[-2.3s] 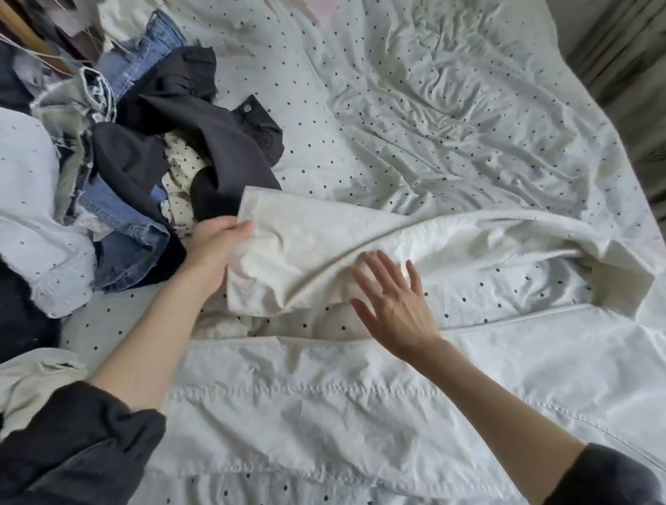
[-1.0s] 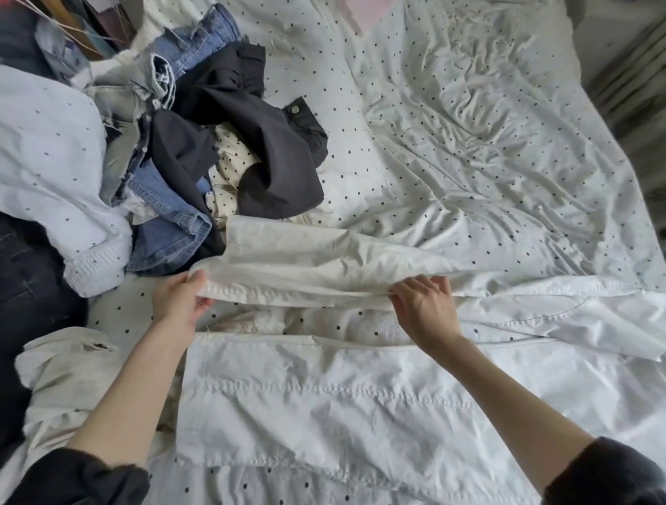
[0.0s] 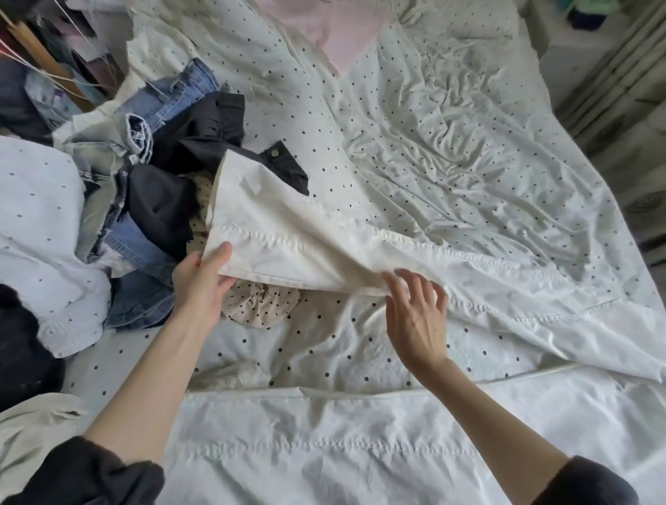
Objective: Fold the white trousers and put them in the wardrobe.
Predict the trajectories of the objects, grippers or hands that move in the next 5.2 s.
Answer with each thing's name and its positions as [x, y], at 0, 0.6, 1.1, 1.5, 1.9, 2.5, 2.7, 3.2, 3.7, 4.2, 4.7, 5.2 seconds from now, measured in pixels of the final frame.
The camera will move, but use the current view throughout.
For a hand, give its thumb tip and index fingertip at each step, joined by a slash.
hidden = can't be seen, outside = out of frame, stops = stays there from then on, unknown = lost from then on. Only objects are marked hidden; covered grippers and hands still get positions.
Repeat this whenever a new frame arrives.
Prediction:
white trousers: [468, 396] [449, 356] [445, 385] [445, 402] [445, 402] [493, 416] [515, 468] [523, 481] [516, 367] [492, 360] [466, 353] [464, 343]
left hand: [232, 249]/[228, 245] [172, 306]/[165, 315] [177, 341]/[178, 321] [384, 442]/[404, 426] outside/[549, 475] outside outside outside [567, 314]/[559, 321] [515, 296]/[508, 294] [499, 318]/[479, 310] [428, 405]/[421, 383]
right hand: [393, 300]/[389, 275] [349, 356]/[332, 341] [368, 386]/[362, 353] [469, 467]/[473, 423] outside outside outside outside outside [641, 343]/[650, 318] [560, 343]/[560, 316] [481, 382]/[475, 333]

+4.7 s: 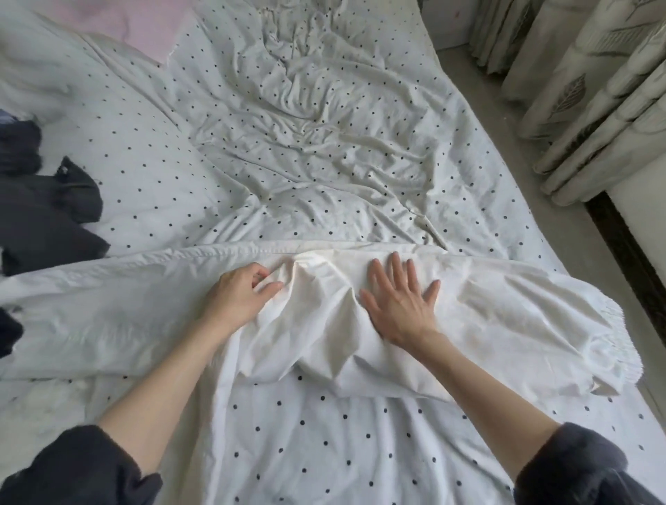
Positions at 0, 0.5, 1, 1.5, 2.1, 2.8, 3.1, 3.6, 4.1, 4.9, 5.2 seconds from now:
white trousers: [312, 318] [277, 311] [265, 326] [265, 313] [264, 306] [238, 303] [235, 303] [220, 311] [313, 325] [311, 303] [316, 310]
left hand: [282, 280]/[270, 276] [186, 390]/[182, 369] [65, 410]/[76, 408] outside [32, 318]/[36, 324] [32, 367]/[19, 372] [24, 361]/[17, 354] outside [187, 338]/[208, 301] [166, 345]/[170, 316] [156, 341]/[152, 313]
right hand: [362, 287]/[375, 258] [243, 353]/[217, 306] [132, 389]/[140, 348] [131, 254]/[141, 251] [101, 347]/[105, 306] [39, 307]/[33, 274] [42, 326]/[25, 293] [45, 321]/[32, 295] [183, 277]/[179, 292] [172, 287]/[173, 261] [173, 292]/[168, 263]

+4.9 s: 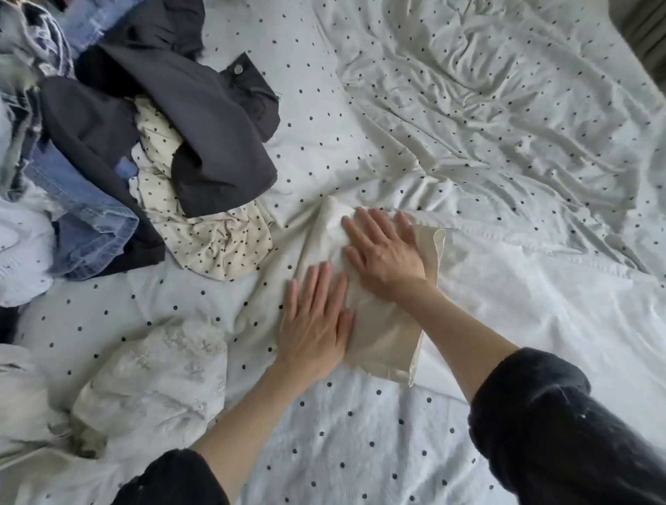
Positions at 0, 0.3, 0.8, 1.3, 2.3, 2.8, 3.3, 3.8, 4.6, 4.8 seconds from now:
white trousers: [489, 302] [496, 311] [533, 340] outside [595, 352] [643, 368] outside [573, 352] [584, 359] [652, 389]
left hand: [349, 309]/[339, 276] [330, 300]/[321, 267] [318, 265]/[326, 262] [608, 316]/[587, 270] [479, 289]/[483, 244] [475, 311]/[474, 302] [651, 334]/[647, 292] [509, 351]/[512, 308] [553, 331]/[577, 317] [639, 352]/[651, 331]
right hand: [348, 244]/[346, 215] [352, 250]/[350, 216] [388, 310]/[400, 268] [635, 342]/[607, 314] [504, 324]/[509, 288] [517, 353]/[508, 311] [634, 310]/[574, 311] [550, 350]/[552, 311] [546, 349]/[521, 315] [644, 342]/[571, 333]

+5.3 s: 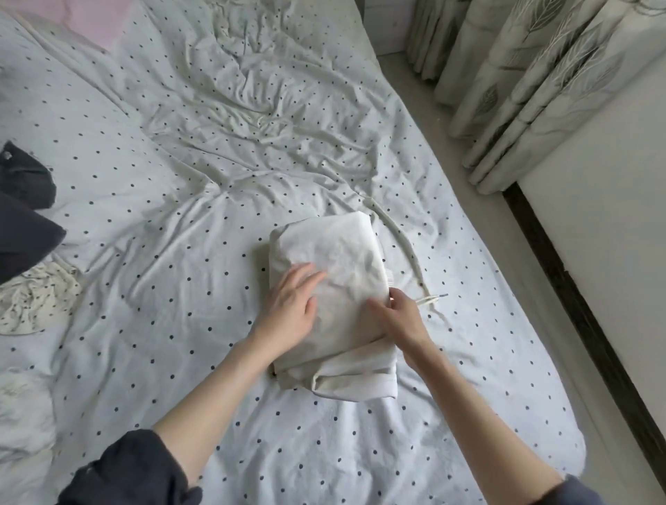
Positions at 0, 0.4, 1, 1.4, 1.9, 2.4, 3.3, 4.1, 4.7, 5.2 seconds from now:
white trousers: [333, 304] [333, 304] [332, 306] [333, 305] [322, 309] [313, 318] hidden hidden hidden hidden
left hand: [312, 292]/[322, 266] [322, 282]/[326, 253] [325, 287]/[328, 260] [287, 299]/[274, 276] [278, 300]/[276, 295] [263, 306]/[264, 297] outside unknown
right hand: [371, 297]/[371, 300] [342, 306]/[350, 276] [345, 309]/[350, 282] [375, 295]/[381, 308] [372, 295]/[369, 304] [361, 307]/[358, 312] unknown

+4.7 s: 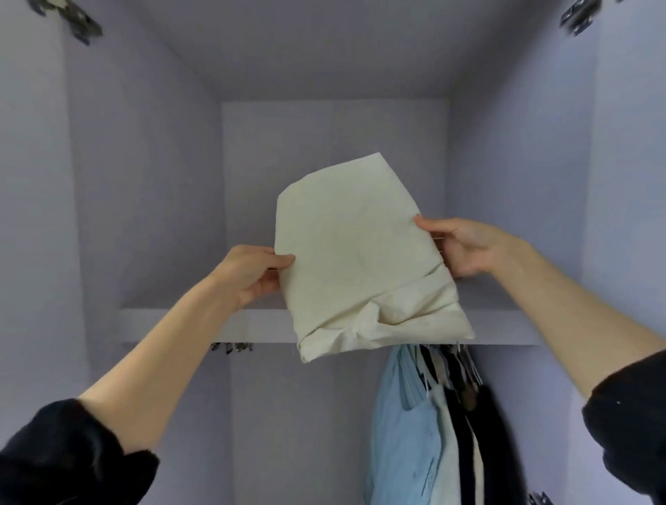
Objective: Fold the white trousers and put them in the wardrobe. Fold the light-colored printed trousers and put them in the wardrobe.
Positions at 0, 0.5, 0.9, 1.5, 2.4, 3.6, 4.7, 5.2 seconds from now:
white trousers: [362, 260] [409, 286] [412, 291] [424, 282] [428, 277] hidden hidden hidden
left hand: [295, 261]/[296, 260] [354, 287]/[342, 294] [338, 283]/[366, 277] [404, 290]/[409, 272] [415, 285]/[408, 271] unknown
right hand: [412, 223]/[404, 239] [423, 257]/[428, 262] [384, 278]/[387, 288] [426, 275]/[439, 277] [433, 271]/[436, 272] unknown

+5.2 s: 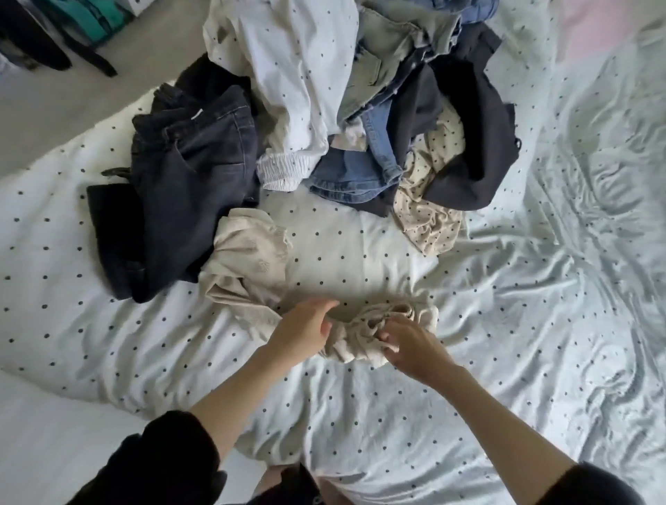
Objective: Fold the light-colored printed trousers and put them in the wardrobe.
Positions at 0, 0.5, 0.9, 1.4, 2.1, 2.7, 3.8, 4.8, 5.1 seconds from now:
light-colored printed trousers: [297, 318] [318, 332] [333, 340] [415, 379] outside hidden hidden outside outside
left hand: [327, 316]/[337, 295] [373, 365]/[379, 329] [380, 343]/[409, 320] [495, 356]/[500, 346] outside unknown
right hand: [379, 344]/[376, 337] [402, 356]/[402, 362] [435, 382]/[431, 376] [466, 391]/[477, 393] outside unknown

